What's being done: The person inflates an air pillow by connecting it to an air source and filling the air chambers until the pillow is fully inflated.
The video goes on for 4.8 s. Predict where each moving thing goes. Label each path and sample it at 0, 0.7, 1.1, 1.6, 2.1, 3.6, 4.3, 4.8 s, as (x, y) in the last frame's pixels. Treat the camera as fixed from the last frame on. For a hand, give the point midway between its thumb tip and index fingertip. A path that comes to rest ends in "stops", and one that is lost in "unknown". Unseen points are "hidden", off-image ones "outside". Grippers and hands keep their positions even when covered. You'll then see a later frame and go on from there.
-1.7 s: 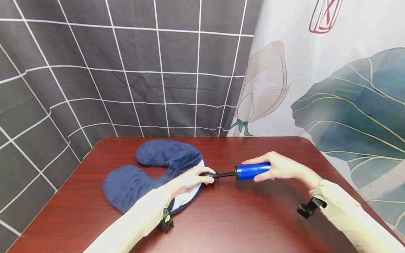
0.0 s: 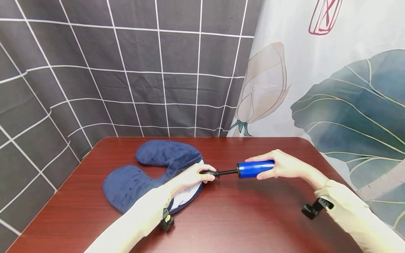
blue hand air pump: (247, 170) (238, 169) (256, 168) (256, 168) (235, 172) (239, 172) (230, 175) (249, 172)
right hand: (256, 170) (244, 170) (268, 168) (268, 168) (239, 173) (245, 173) (232, 176) (255, 172)

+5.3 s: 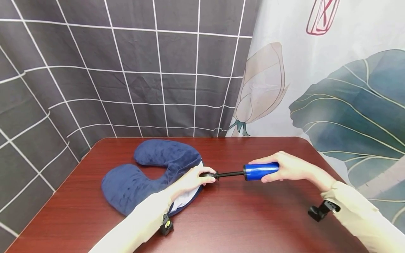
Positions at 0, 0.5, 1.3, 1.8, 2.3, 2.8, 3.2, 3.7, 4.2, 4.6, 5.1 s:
blue hand air pump: (252, 172) (229, 175) (253, 171) (246, 173) (228, 176) (244, 171) (255, 170) (235, 174) (233, 174) (252, 171) (248, 172)
right hand: (259, 173) (231, 176) (261, 171) (252, 174) (231, 177) (251, 172) (266, 170) (238, 175) (238, 175) (261, 171) (256, 172)

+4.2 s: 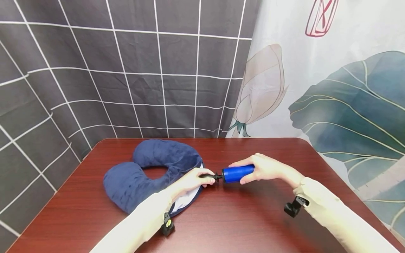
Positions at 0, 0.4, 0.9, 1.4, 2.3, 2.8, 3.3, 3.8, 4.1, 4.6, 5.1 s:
blue hand air pump: (234, 174) (252, 171) (248, 173) (229, 175) (256, 171) (238, 174) (233, 174) (255, 170) (254, 170) (229, 176) (237, 173)
right hand: (238, 175) (261, 171) (256, 172) (231, 177) (268, 171) (243, 174) (237, 175) (265, 170) (264, 170) (233, 177) (244, 173)

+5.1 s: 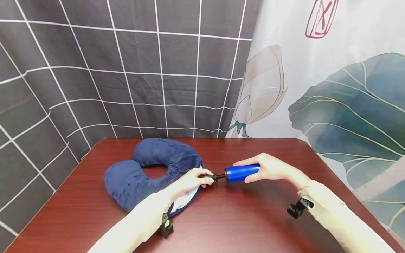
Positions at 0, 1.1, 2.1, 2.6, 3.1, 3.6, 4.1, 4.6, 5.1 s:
blue hand air pump: (237, 174) (236, 172) (255, 168) (237, 171) (224, 176) (242, 172) (251, 170) (224, 174) (241, 171)
right hand: (243, 174) (241, 173) (266, 167) (243, 171) (226, 177) (246, 173) (256, 173) (226, 176) (244, 173)

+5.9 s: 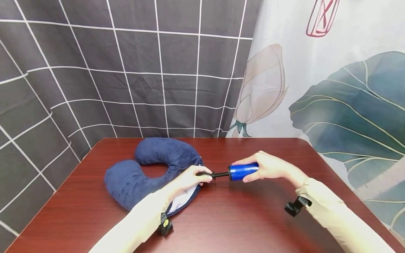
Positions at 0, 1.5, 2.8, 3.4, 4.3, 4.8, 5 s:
blue hand air pump: (239, 172) (243, 170) (255, 170) (236, 173) (245, 169) (253, 167) (240, 168)
right hand: (241, 174) (247, 172) (263, 170) (237, 174) (252, 169) (260, 167) (245, 169)

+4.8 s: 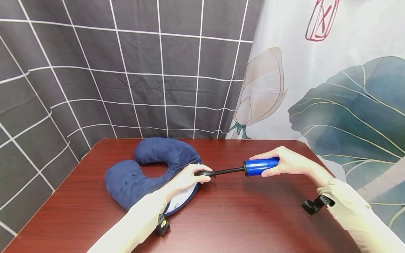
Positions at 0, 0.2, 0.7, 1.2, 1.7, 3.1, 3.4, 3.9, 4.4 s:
blue hand air pump: (252, 168) (240, 169) (227, 170) (249, 165) (249, 168) (255, 167) (239, 170) (228, 172) (254, 167)
right hand: (259, 168) (244, 170) (232, 171) (259, 164) (257, 167) (266, 167) (246, 170) (234, 172) (265, 167)

